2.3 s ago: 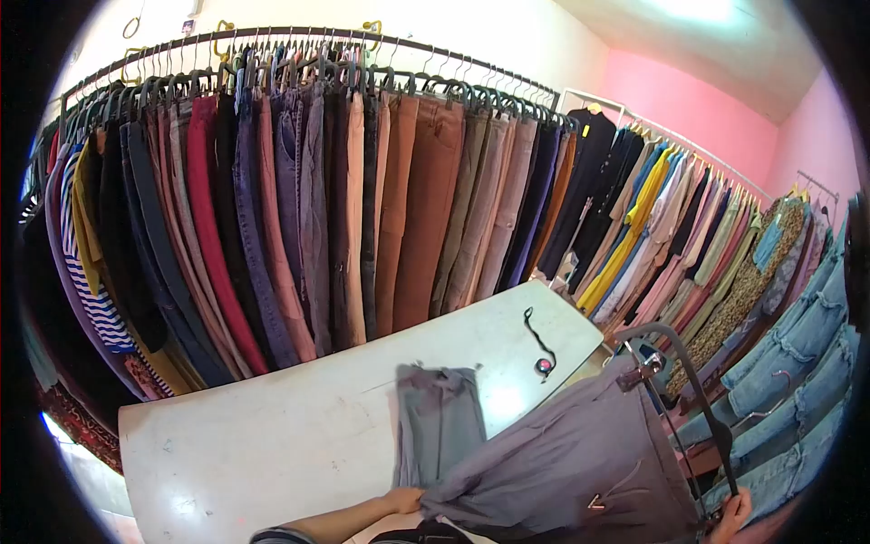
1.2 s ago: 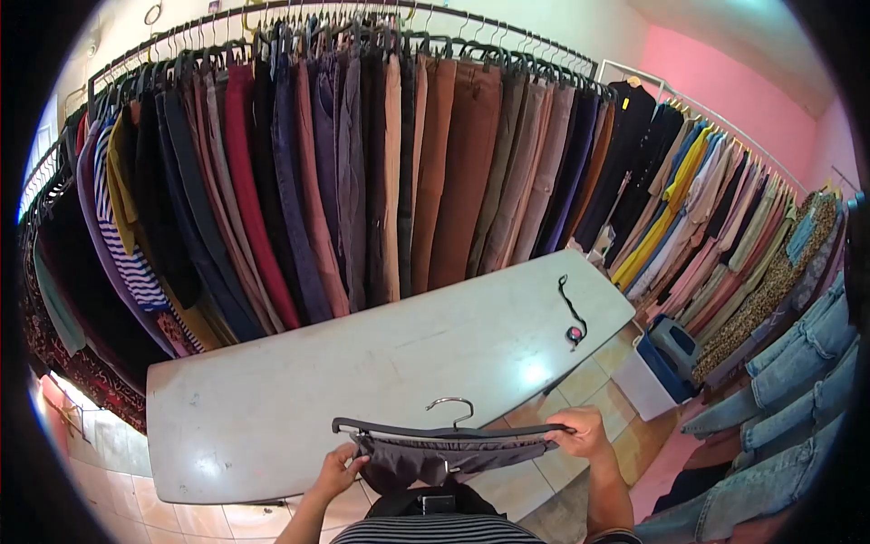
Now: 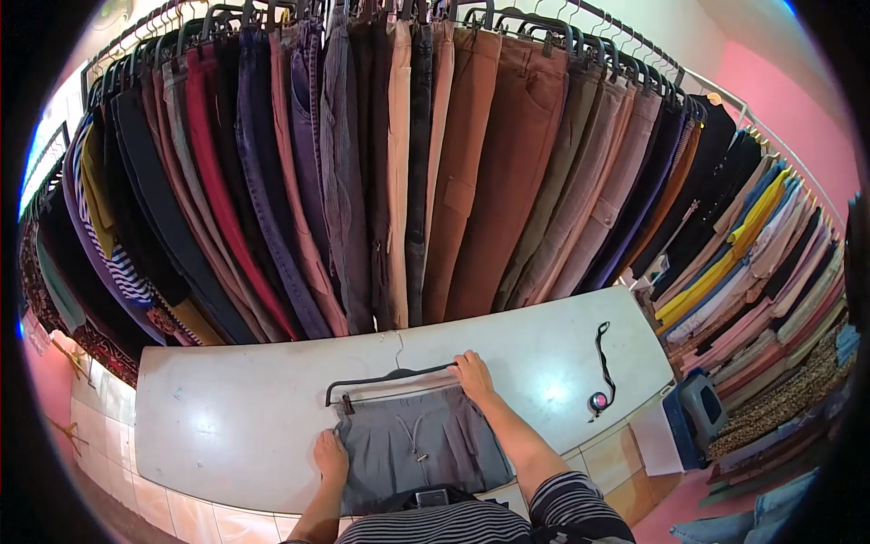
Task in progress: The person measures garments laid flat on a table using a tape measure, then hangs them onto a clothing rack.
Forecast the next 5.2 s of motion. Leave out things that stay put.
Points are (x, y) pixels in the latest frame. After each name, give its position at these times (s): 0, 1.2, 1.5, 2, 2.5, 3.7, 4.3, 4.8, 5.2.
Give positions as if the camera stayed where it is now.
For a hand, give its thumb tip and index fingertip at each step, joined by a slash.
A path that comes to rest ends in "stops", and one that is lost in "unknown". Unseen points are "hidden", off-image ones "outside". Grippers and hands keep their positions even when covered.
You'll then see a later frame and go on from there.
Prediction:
gray drawstring pants on a black clip hanger: (416, 449) (405, 439) (400, 431) (394, 443) stops
black and pink retractable tape measure with lanyard: (598, 401) (598, 401) (598, 401) (598, 401) (598, 401) (456, 437) (551, 409) (442, 408) (418, 416)
left hand: (336, 436)/(333, 436) (371, 426)/(350, 402) (365, 409)/(347, 384) (364, 416)/(344, 390) (369, 445)/(344, 418) (362, 447)/(337, 419) (352, 447)/(326, 419) unknown
right hand: (450, 367)/(457, 361) (448, 418)/(460, 392) (448, 398)/(455, 372) (445, 407)/(455, 380) (450, 426)/(460, 397) (451, 443)/(455, 428) (543, 407)/(550, 405) (435, 411)/(441, 400) (414, 423)/(410, 412)

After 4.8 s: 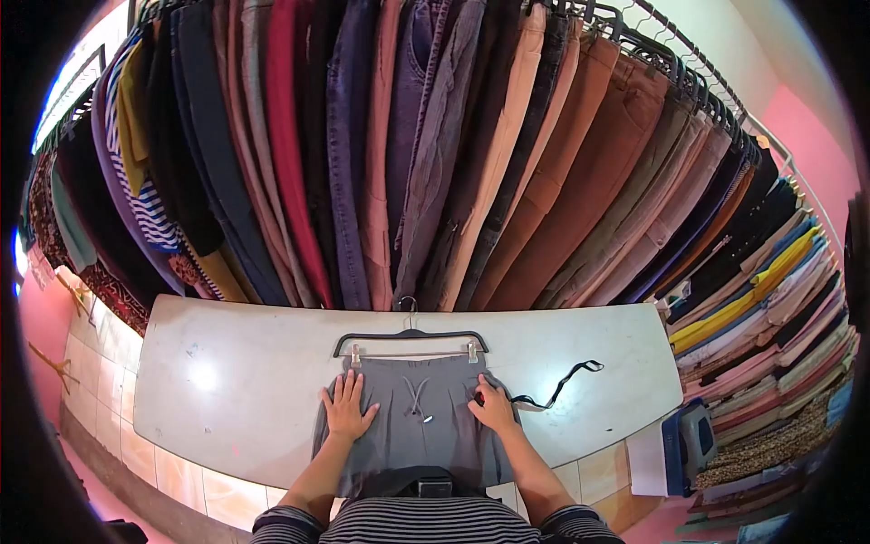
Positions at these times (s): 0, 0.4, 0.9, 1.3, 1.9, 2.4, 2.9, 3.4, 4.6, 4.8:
gray drawstring pants on a black clip hanger: (413, 426) (413, 426) (413, 426) (413, 426) (413, 426) (413, 426) (414, 418) (413, 407) stops
black and pink retractable tape measure with lanyard: (480, 398) (461, 404) (445, 405) (492, 377) (499, 365) (507, 389) (495, 403) (494, 394) (504, 396) (459, 407)
right hand: (472, 401)/(478, 390) (454, 411)/(452, 400) (436, 407)/(439, 398) (484, 379)/(485, 378) (489, 368)/(492, 365) (492, 388)/(517, 366) (463, 403)/(473, 371) (482, 394)/(488, 372) (494, 399)/(498, 380) (445, 412)/(449, 392)

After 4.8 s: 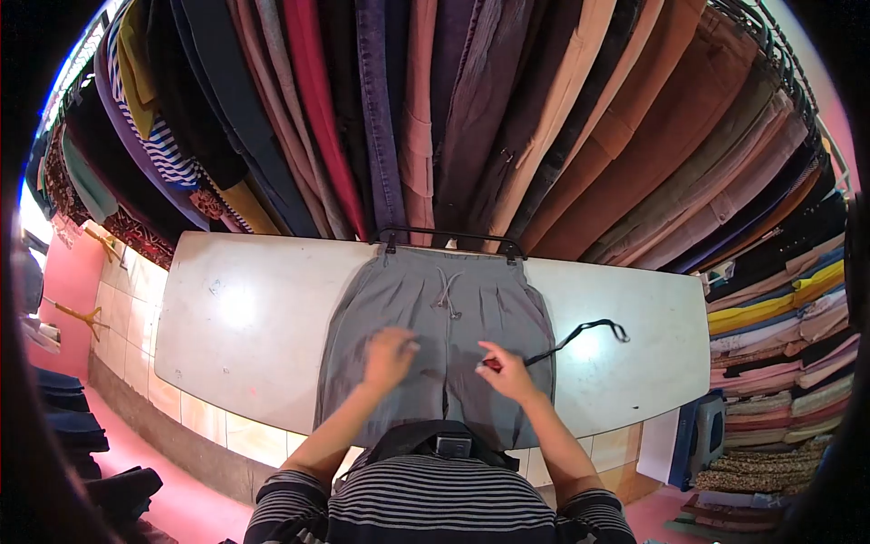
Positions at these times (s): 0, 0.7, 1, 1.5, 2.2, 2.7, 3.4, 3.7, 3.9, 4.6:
black and pink retractable tape measure with lanyard: (492, 364) (535, 347) (557, 332) (563, 324) (560, 325) (561, 325) (576, 335) (637, 393) (603, 455) (525, 453)
left hand: (414, 349)/(411, 335) (341, 312)/(340, 312) (339, 309)/(338, 310) (334, 310)/(324, 300) (335, 310)/(322, 299) (335, 309)/(323, 300) (332, 303)/(329, 302) (343, 281)/(336, 276) (413, 254)/(416, 246) (436, 257)/(423, 246)
right hand: (477, 368)/(483, 345) (525, 348)/(525, 345) (549, 333)/(551, 331) (556, 325)/(558, 324) (555, 325)/(558, 322) (554, 326)/(557, 323) (563, 333)/(584, 311) (630, 381)/(641, 373) (593, 441)/(593, 446) (517, 442)/(517, 441)

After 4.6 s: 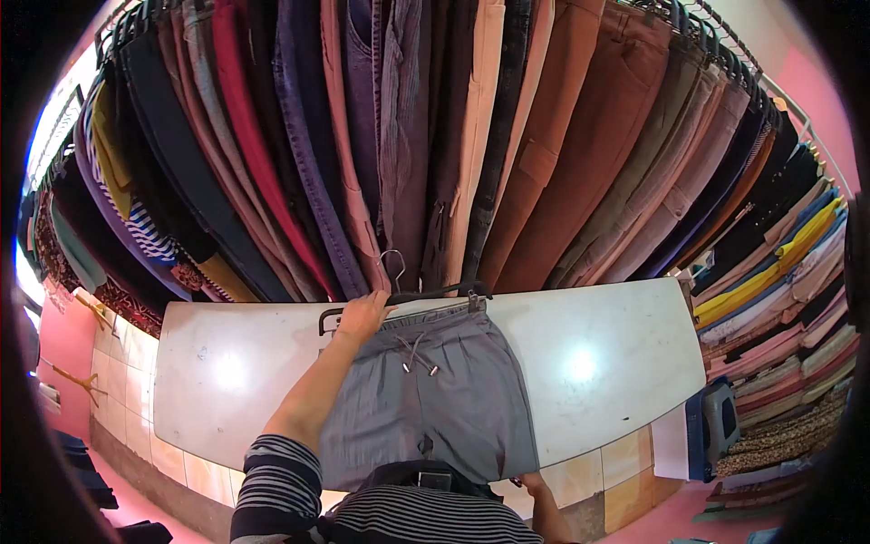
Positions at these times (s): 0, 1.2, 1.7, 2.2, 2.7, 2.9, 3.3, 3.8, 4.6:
gray drawstring pants on a black clip hanger: (424, 405) (383, 382) (410, 382) (414, 387) (407, 386) (411, 387) (390, 389) stops
black and pink retractable tape measure with lanyard: (519, 481) (495, 395) (602, 404) (598, 372) (590, 387) (578, 397) (564, 397) (429, 423) (403, 374)
left hand: (393, 308)/(380, 301) (216, 395)/(213, 401) (295, 413)/(273, 392) unknown
right hand: (510, 472)/(510, 471) (483, 393)/(493, 369) (586, 405)/(591, 382) (582, 378)/(596, 344) (575, 392)/(586, 354) (562, 405)/(571, 367) (549, 402)/(562, 370) (411, 415)/(417, 418) (400, 379)/(405, 373)

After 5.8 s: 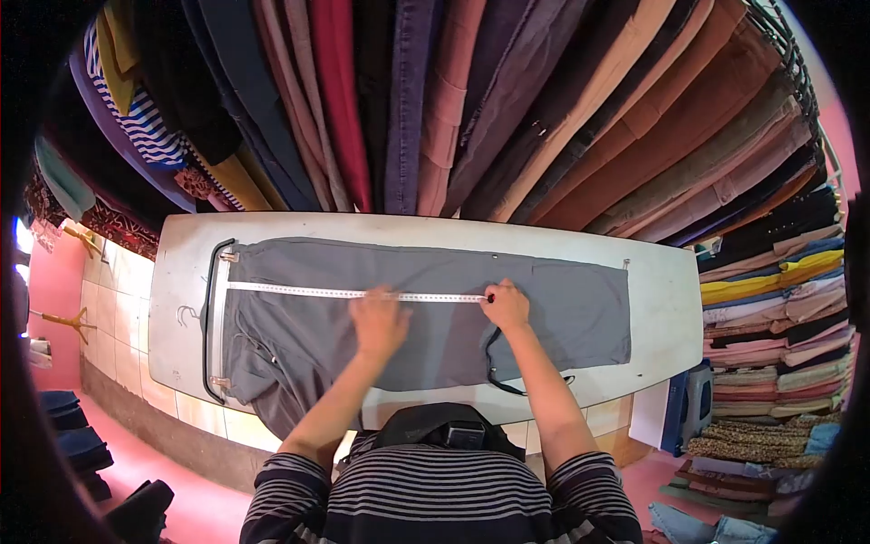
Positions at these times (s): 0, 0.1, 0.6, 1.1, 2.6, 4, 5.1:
black and pink retractable tape measure with lanyard: (489, 298) (489, 297) (566, 296) (648, 304) (660, 315) (422, 379) (415, 409)
left hand: (405, 315)/(397, 294) (451, 328)/(446, 304) (467, 317)/(460, 301) (463, 314)/(461, 301) (419, 354)/(393, 340) (409, 372)/(413, 373) (401, 244)/(398, 242)
right hand: (482, 300)/(489, 299) (482, 300)/(487, 298) (556, 299)/(558, 299) (629, 308)/(631, 307) (648, 313)/(670, 305) (412, 377)/(429, 365) (404, 414)/(412, 394)

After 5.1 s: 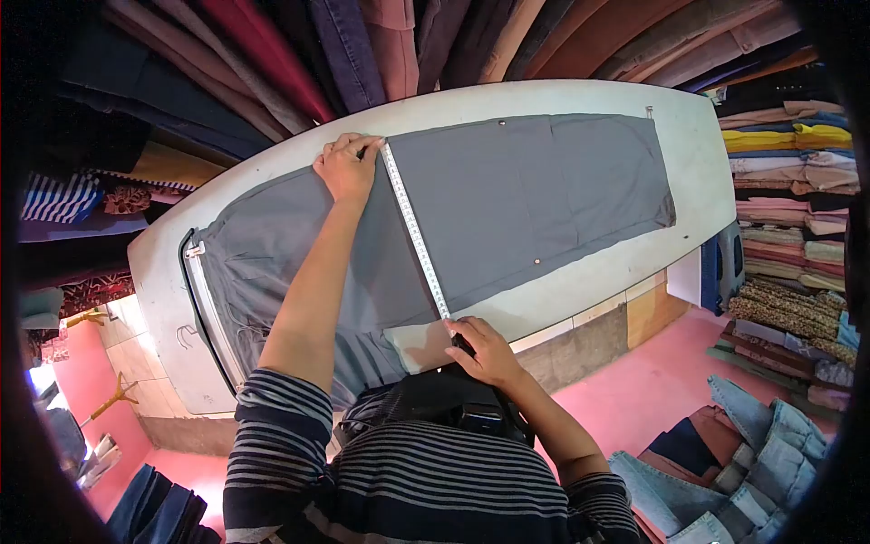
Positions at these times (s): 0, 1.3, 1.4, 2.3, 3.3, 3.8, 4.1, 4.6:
black and pink retractable tape measure with lanyard: (461, 341) (670, 289) (676, 268) (673, 212) (686, 238) (683, 238) (680, 240) (789, 178)
left hand: (380, 143)/(375, 142) (433, 175)/(399, 148) (442, 186)/(407, 159) (668, 201)/(661, 204) (643, 119)/(639, 116) (644, 116)/(636, 113) (643, 149)/(633, 125) (556, 232)/(536, 206)
right hand: (450, 350)/(451, 322) (691, 279)/(676, 269) (695, 257)/(679, 249) (673, 211)/(671, 200) (679, 240)/(678, 227) (677, 239)/(675, 226) (677, 237)/(679, 220) (798, 180)/(794, 164)

